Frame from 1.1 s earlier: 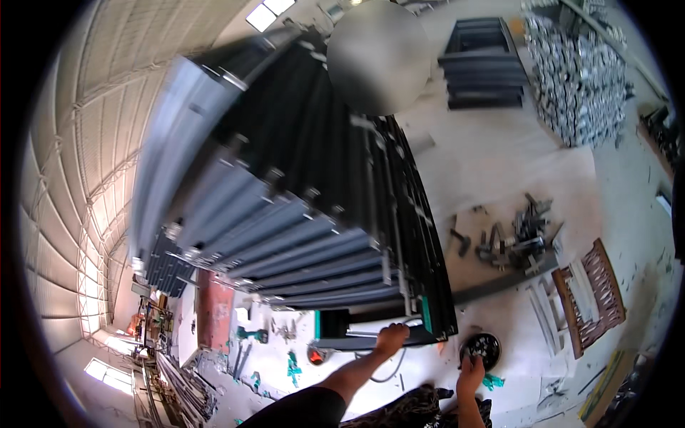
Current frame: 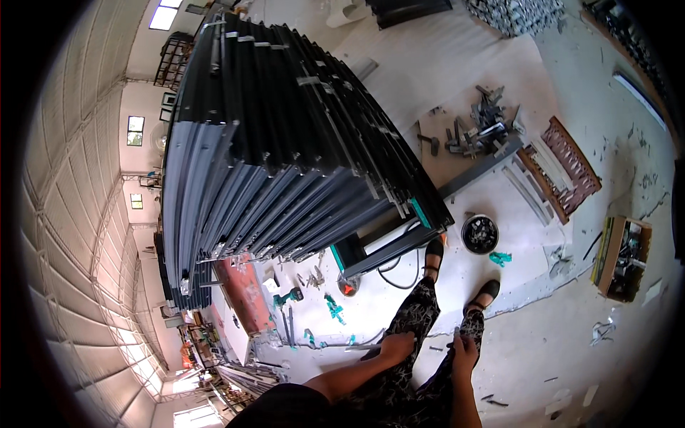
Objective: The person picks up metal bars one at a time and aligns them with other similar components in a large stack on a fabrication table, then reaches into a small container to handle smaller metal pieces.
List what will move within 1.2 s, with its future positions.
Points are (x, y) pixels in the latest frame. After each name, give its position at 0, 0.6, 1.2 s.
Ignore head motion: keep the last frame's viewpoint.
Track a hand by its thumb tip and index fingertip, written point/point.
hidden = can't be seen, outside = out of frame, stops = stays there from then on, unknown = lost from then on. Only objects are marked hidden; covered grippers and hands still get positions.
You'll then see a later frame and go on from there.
small metal piece: (457, 336) (452, 309) (413, 284)
left hand: (412, 340)/(407, 340) (394, 317)/(389, 318) (392, 294)/(389, 291)
right hand: (458, 336)/(456, 340) (453, 312)/(450, 316) (411, 285)/(415, 283)

